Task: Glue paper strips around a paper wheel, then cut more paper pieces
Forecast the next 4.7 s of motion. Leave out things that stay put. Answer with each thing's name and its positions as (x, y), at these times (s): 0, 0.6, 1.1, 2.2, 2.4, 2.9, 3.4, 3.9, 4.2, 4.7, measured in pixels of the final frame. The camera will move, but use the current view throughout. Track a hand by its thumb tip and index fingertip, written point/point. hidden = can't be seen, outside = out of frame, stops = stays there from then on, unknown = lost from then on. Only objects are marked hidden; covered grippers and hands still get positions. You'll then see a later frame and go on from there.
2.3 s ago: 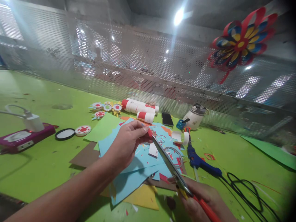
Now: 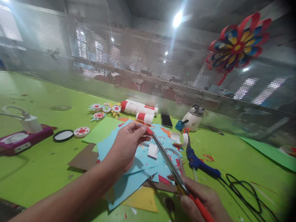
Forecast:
right hand: (179, 199)/(165, 180) (176, 201)/(164, 180) (177, 200)/(165, 179) (177, 194)/(167, 182) (178, 194)/(166, 182) (181, 196)/(166, 184) (182, 199)/(166, 185) (182, 201)/(165, 183) (183, 202)/(164, 184) (183, 205)/(164, 185)

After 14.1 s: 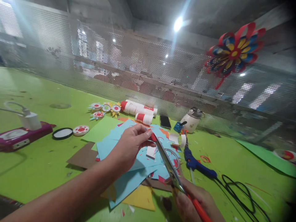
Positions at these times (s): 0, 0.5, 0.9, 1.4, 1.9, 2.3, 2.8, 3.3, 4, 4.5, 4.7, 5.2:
red and yellow handled scissors: hidden (180, 175) (187, 169) (194, 160) (192, 162) (202, 165) (198, 163) (199, 163) (193, 162) (196, 161) stops
small red paper piece: (154, 137) (154, 138) (158, 145) (174, 170) (176, 179) (178, 169) (177, 171) (177, 171) (175, 176) (177, 175) (177, 176) (177, 178)
left hand: (155, 131)/(152, 136) (156, 133)/(152, 138) (162, 140)/(158, 143) (178, 174)/(177, 170) (179, 178)/(175, 169) (180, 172)/(175, 166) (180, 169)/(173, 172) (180, 172)/(175, 173) (173, 168)/(170, 176) (175, 175)/(171, 180) (173, 168)/(172, 179) (177, 175)/(171, 181)

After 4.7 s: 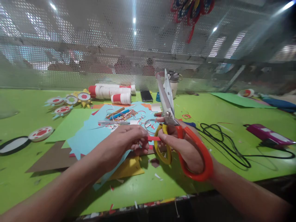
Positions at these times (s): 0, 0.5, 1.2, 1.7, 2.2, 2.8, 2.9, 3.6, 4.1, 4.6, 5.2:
red and yellow handled scissors: (170, 118) (169, 119) (157, 139) stops
small red paper piece: (154, 139) (154, 140) (125, 102) (126, 106) (128, 108) (128, 109) (127, 109) stops
left hand: (148, 133)/(149, 143) (153, 138)/(149, 145) (124, 104)/(123, 112) (127, 105)/(126, 115) (128, 107)/(128, 116) (128, 107)/(127, 116) (128, 110)/(126, 114) (116, 103)/(123, 109) (130, 109)/(127, 116) (129, 109)/(127, 116) (127, 109)/(128, 115)
right hand: (160, 133)/(157, 121) (159, 132)/(156, 122) (151, 151)/(139, 138) (153, 150)/(140, 139) (154, 149)/(141, 141) (153, 150)/(140, 143) (152, 149)/(141, 145) (153, 147)/(142, 146) (151, 147)/(140, 146) stops

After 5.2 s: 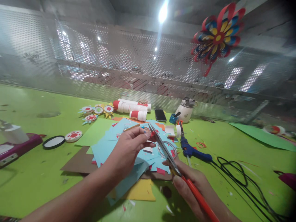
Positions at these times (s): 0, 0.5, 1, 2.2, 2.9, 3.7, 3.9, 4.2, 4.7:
red and yellow handled scissors: (175, 167) (175, 167) (174, 167) (175, 165) (169, 159) (179, 137) (179, 139) (178, 141) (180, 143)
small red paper piece: (152, 134) (150, 136) (151, 137) (157, 144) (147, 133) (148, 143) (139, 159) stops
left hand: (154, 133)/(153, 138) (145, 121)/(150, 135) (143, 122)/(149, 136) (152, 134)/(151, 138) (142, 131)/(140, 130) (144, 139)/(140, 141) (140, 150)/(135, 153) (134, 155)/(129, 157) (140, 144)/(136, 147)
right hand: (171, 175)/(158, 170) (171, 176)/(159, 170) (171, 176)/(158, 169) (171, 171)/(165, 171) (163, 167)/(163, 166) (171, 140)/(169, 140) (171, 142)/(170, 138) (172, 147)/(171, 141) (173, 146)/(172, 141)

